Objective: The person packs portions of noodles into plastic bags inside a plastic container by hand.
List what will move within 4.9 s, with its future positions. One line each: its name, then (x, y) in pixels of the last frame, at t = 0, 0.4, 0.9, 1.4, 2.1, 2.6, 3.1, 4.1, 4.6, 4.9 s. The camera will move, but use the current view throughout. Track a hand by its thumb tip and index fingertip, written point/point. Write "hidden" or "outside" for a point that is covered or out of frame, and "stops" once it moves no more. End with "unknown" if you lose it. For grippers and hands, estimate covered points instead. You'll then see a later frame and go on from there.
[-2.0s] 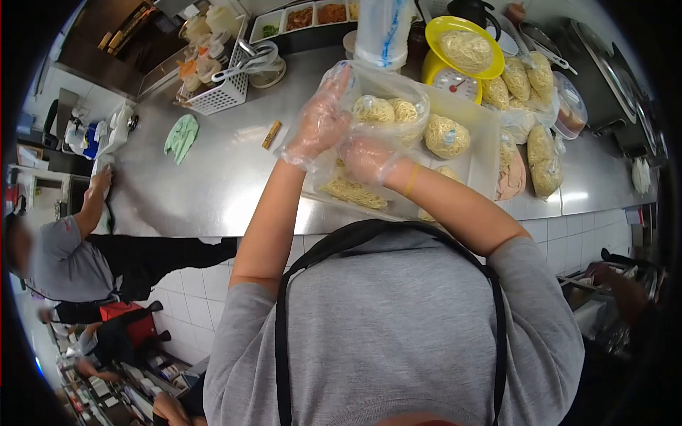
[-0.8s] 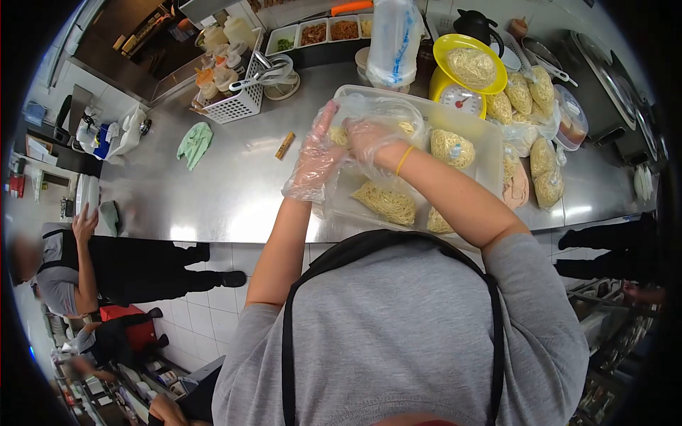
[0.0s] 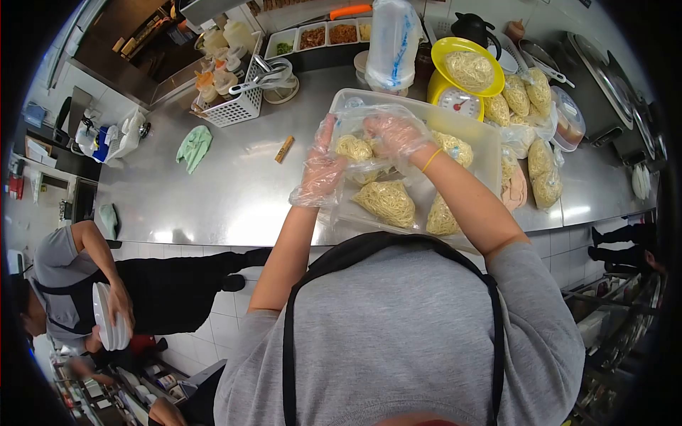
large clear plastic bag of noodle portions: (375, 147) (375, 146) (380, 143) (383, 140) (392, 136) (396, 137) (387, 144) (391, 141) (378, 160) (377, 157)
small bagged noodle portion: (386, 202) (386, 202) (386, 196) (367, 137) (394, 124) hidden hidden hidden hidden hidden
small bagged noodle portion: (453, 151) (453, 151) (453, 151) (453, 151) (453, 151) (449, 153) (398, 118) (383, 136) hidden hidden
small bagged noodle portion: (443, 214) (443, 214) (443, 214) (443, 214) (443, 214) (443, 214) (443, 214) (430, 192) (352, 126) (353, 116)
left hand: (343, 160)/(334, 118) (338, 145)/(337, 102) (349, 156)/(344, 124) (360, 157)/(360, 111) (371, 163)/(371, 113) (371, 161)/(364, 109) (369, 158)/(361, 109) (370, 157)/(347, 114) (358, 149)/(341, 131) (342, 138)/(339, 132)
right hand: (380, 140)/(374, 132) (378, 158)/(382, 140) (404, 209)/(395, 184) (371, 158)/(370, 136) (403, 148)/(391, 126) (442, 162)/(443, 138) (399, 125)/(410, 99) (430, 210)/(425, 161) (353, 131)/(351, 93) (358, 125)/(357, 88)

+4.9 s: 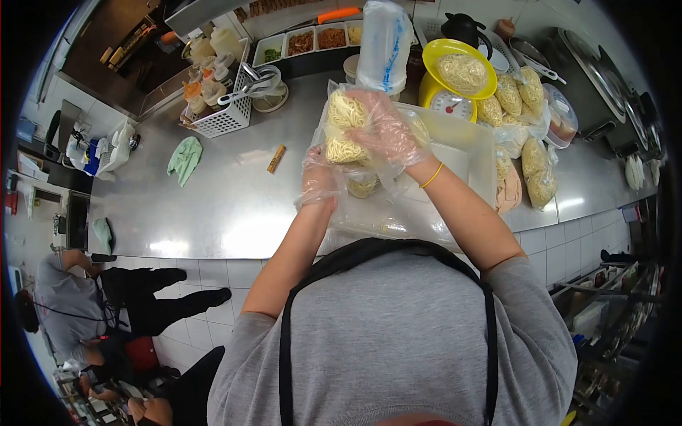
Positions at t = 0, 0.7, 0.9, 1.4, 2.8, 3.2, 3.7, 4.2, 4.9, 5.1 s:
large clear plastic bag of noodle portions: (371, 165) (383, 152) (388, 145) (387, 149) (392, 152) (389, 150) (384, 145) (408, 162) (423, 185) (423, 184)
small bagged noodle portion: (346, 127) (353, 154) (355, 155) (362, 157) hidden hidden hidden hidden hidden hidden
small bagged noodle portion: (461, 71) (461, 71) (461, 71) (463, 71) (388, 134) (385, 134) (380, 132) (408, 152) hidden hidden
left hand: (335, 148)/(332, 142) (329, 129)/(328, 134) (330, 131)/(331, 135) (327, 126)/(329, 131) (386, 148)/(373, 119) (386, 149)/(377, 124) (346, 131)/(348, 109) (348, 107)/(357, 93) (435, 179)/(436, 169) (437, 185)/(444, 184)
right hand: (352, 135)/(349, 97) (350, 158)/(350, 149) (348, 162)/(349, 153) (464, 84)/(471, 62) (433, 120)/(434, 124) (415, 111)/(419, 111) (431, 95)/(430, 98) (472, 126)/(468, 125) (471, 132)/(465, 131) (470, 124)/(466, 121)

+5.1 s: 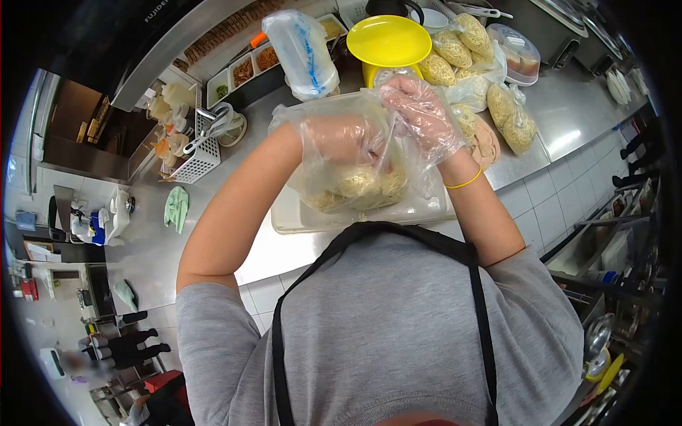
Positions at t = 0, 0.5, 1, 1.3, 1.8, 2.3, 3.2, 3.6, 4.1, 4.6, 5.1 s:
large clear plastic bag of noodle portions: (357, 173) (363, 181) (357, 179) (349, 189) (359, 175) (352, 167) (357, 163) (359, 162) (364, 158) (364, 158) (353, 160)
left hand: (373, 169)/(385, 164) (389, 186)/(393, 156) (378, 174)/(384, 150) (395, 166)/(411, 144) (330, 204)/(337, 155) (260, 190)/(267, 177) (281, 173)/(281, 163) (282, 170)/(280, 156) (286, 179)/(251, 130) (259, 146)/(262, 135) (236, 72)/(142, 83)
right hand: (383, 96)/(379, 95) (383, 101)/(382, 104) (379, 105)/(371, 96) (374, 109)/(364, 95) (385, 118)/(382, 101) (394, 156)/(390, 146) (347, 175)/(334, 155) (342, 169)/(331, 137) (426, 148)/(419, 137) (391, 144)/(382, 105) (271, 142)/(273, 109)

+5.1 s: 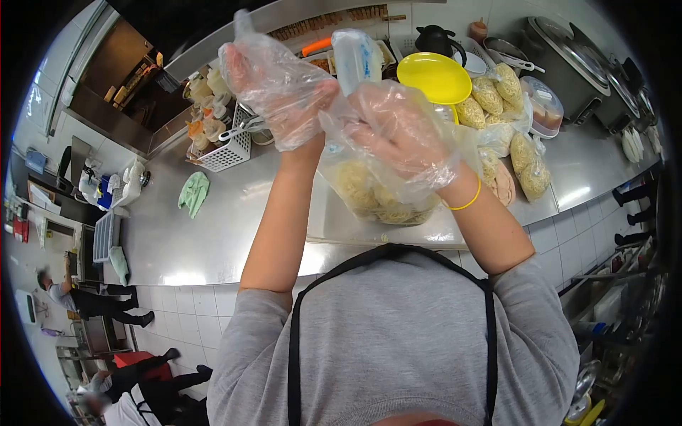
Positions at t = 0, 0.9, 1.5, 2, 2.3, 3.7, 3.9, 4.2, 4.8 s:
large clear plastic bag of noodle portions: (378, 183) (402, 164) (402, 164) (413, 171) (416, 154) (417, 168) (405, 171) (398, 178) (399, 186)
left hand: (326, 73)/(236, 50) (168, 140)/(184, 52) (217, 165)/(168, 104) (354, 169)/(359, 158) (321, 130)/(340, 123) (351, 139)/(340, 123) (317, 131)/(342, 130) (321, 127)/(341, 134) (372, 151)/(375, 153)
right hand: (345, 144)/(350, 115) (307, 177)/(313, 152) (375, 228)/(366, 113) (414, 168)/(406, 131) (433, 123)/(429, 110) (417, 143)/(412, 126) (421, 114)/(405, 103) (423, 106)/(410, 117) (398, 125)/(388, 133)

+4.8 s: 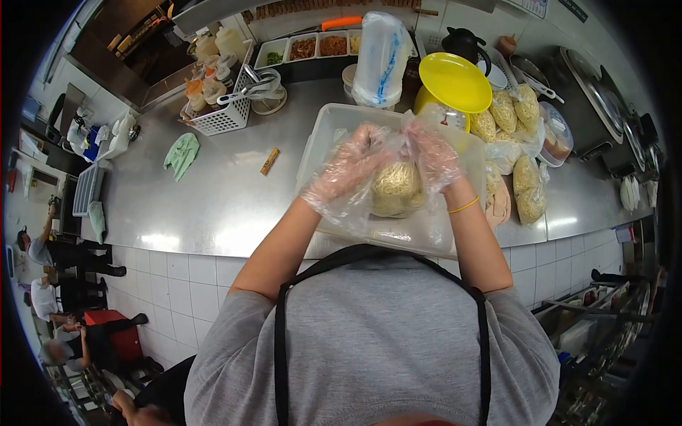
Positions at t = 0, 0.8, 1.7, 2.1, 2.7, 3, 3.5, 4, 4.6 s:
large clear plastic bag of noodle portions: (394, 181) (386, 181) (375, 181) (375, 181) (379, 182) (387, 178) (382, 185) stops
left hand: (383, 146)/(385, 149) (375, 161)/(373, 124) (357, 144)/(360, 129) (349, 121)/(363, 118) (371, 156)/(374, 152) (369, 154)/(373, 142) (370, 158)/(373, 145) (368, 156)/(373, 150) (389, 185)/(397, 171)
right hand: (414, 124)/(402, 130) (394, 144)/(386, 136) (381, 151)/(379, 140) (388, 159)/(385, 148) (391, 162)/(392, 150) (426, 145)/(429, 142) (396, 164)/(402, 153) (410, 166)/(404, 163) (395, 192)/(389, 177)

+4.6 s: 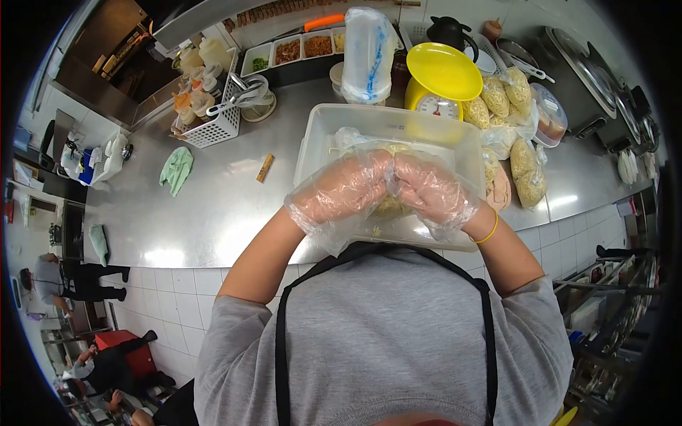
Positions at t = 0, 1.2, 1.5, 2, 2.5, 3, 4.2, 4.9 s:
left hand: (387, 182)/(395, 168) (384, 187)/(392, 175) (383, 178)/(373, 162) (382, 171)/(379, 164) (378, 173)/(374, 166) (386, 170)/(380, 161) (381, 165)/(378, 161) (377, 168)/(385, 157)
right hand: (395, 189)/(387, 175) (407, 157)/(392, 160) (400, 183)/(389, 159) (402, 166)/(397, 155) (400, 164)/(398, 154) (399, 172)/(395, 160) (391, 171)/(390, 157) (404, 169)/(404, 157)

